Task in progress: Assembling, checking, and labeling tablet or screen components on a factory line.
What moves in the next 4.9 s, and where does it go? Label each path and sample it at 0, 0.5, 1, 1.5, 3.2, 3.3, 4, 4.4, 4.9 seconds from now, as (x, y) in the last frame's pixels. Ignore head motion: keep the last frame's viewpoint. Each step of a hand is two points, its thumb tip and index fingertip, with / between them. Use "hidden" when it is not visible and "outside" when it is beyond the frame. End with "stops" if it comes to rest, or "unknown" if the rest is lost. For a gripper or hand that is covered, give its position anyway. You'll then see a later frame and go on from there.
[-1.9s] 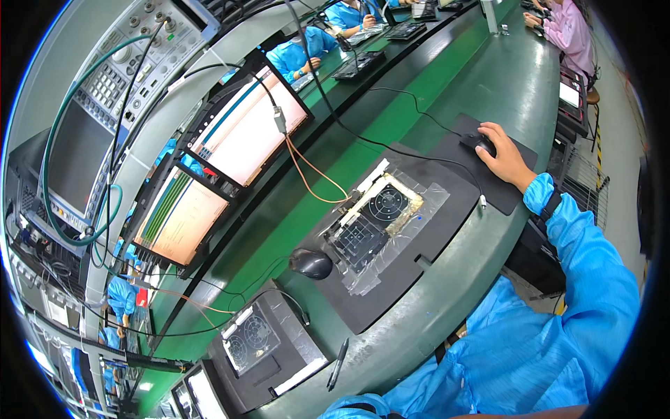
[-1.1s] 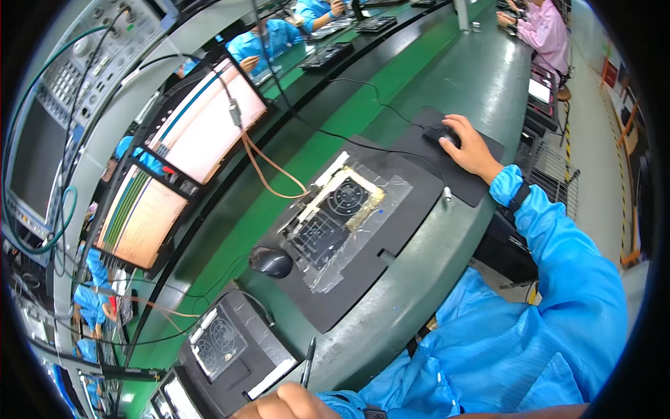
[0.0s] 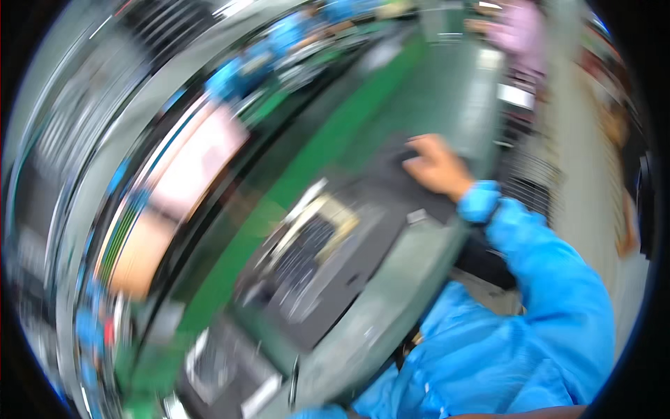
black tablet in protective film: (184, 418) (184, 418) (184, 418) outside outside outside outside outside outside
left hand: outside (497, 385)/(500, 364) outside outside outside outside outside outside outside
right hand: (412, 165)/(413, 145) (427, 146)/(422, 126) (416, 203)/(393, 186) (300, 347)/(269, 334) (258, 290)/(245, 279) (258, 289)/(246, 279) (260, 321)/(246, 314) (285, 327)/(273, 323) outside/(216, 393)

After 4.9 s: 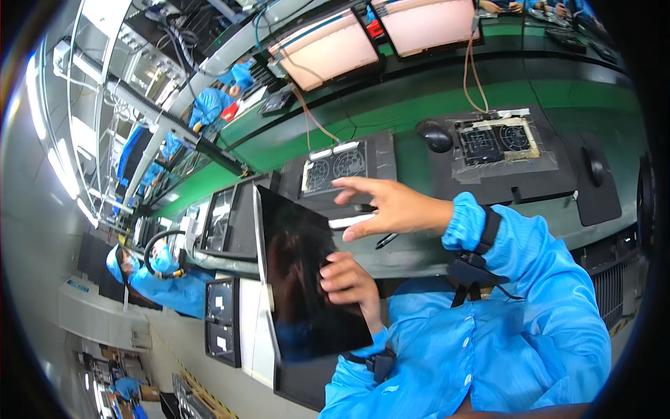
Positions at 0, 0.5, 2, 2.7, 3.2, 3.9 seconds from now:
black tablet in protective film: (306, 278) (349, 262) (307, 241) (339, 182) (336, 180) (336, 177)
black cable with silver plug: hidden hidden (383, 169) (370, 134) stops
left hand: (320, 278)/(322, 262) (376, 303)/(343, 279) (294, 263)/(297, 251) (331, 188)/(340, 181) (282, 219)/(289, 219) (228, 237)/(218, 224)
right hand: (347, 242)/(334, 190) (377, 210)/(381, 212) (365, 230)/(360, 225) (381, 212)/(378, 172) (383, 207)/(379, 172) (417, 255)/(407, 236)

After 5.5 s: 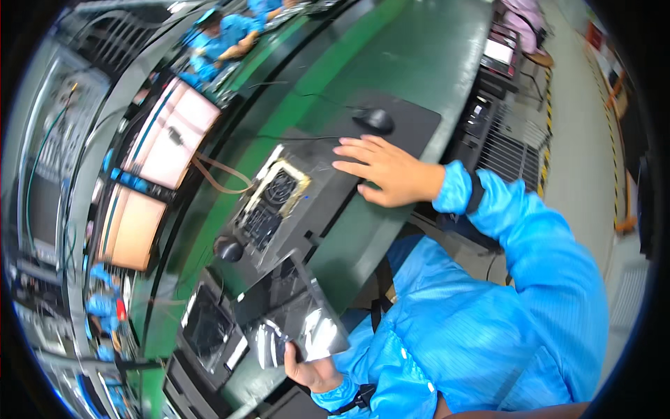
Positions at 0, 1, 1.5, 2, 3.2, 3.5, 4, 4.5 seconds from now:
black tablet in protective film: (288, 312) (263, 322) (269, 320) (249, 253) (272, 212) (273, 212) (273, 206) (280, 202)
black cable with silver plug: (314, 138) (335, 233) (336, 228) (310, 156) (321, 124) stops
left hand: (287, 347)/(283, 328) (269, 352)/(264, 335) (277, 347)/(274, 331) (270, 276)/(266, 260) (292, 254)/(264, 252) (295, 253)/(261, 246) (294, 251)/(257, 236) (288, 258)/(252, 241)
right hand: (361, 191)/(340, 173) (308, 304)/(302, 296) (316, 301)/(316, 294) (305, 201)/(293, 204) (336, 194)/(324, 174) (336, 190)/(328, 170) (332, 193)/(329, 171) (322, 200)/(320, 178)

